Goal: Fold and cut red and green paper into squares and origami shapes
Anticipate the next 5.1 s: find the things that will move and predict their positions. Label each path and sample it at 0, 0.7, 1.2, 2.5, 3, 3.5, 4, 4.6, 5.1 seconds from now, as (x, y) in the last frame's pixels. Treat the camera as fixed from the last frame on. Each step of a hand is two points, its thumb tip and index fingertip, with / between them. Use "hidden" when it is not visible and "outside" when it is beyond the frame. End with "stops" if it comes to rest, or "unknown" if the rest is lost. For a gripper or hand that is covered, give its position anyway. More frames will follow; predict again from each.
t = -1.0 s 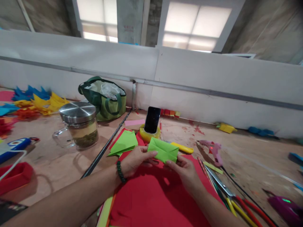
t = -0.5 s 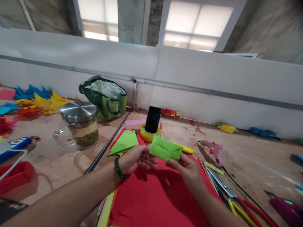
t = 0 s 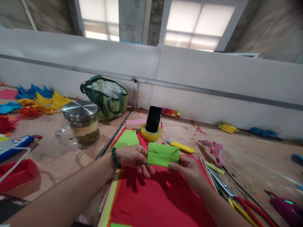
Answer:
green folded paper: (163, 155) (158, 148) (159, 150) (166, 156) (161, 160) (161, 160) (164, 172) (167, 176) (168, 176)
left hand: (146, 165)/(150, 167) (158, 149)/(159, 150) (160, 149)/(160, 152) (160, 151)/(160, 156) unknown
right hand: (169, 165)/(167, 159) (170, 161)/(174, 152) (168, 162)/(174, 164) (170, 161)/(167, 159) (167, 169)/(162, 155) (170, 174)/(158, 160) (170, 166)/(170, 163) (173, 170)/(174, 170) (173, 171)/(175, 171)

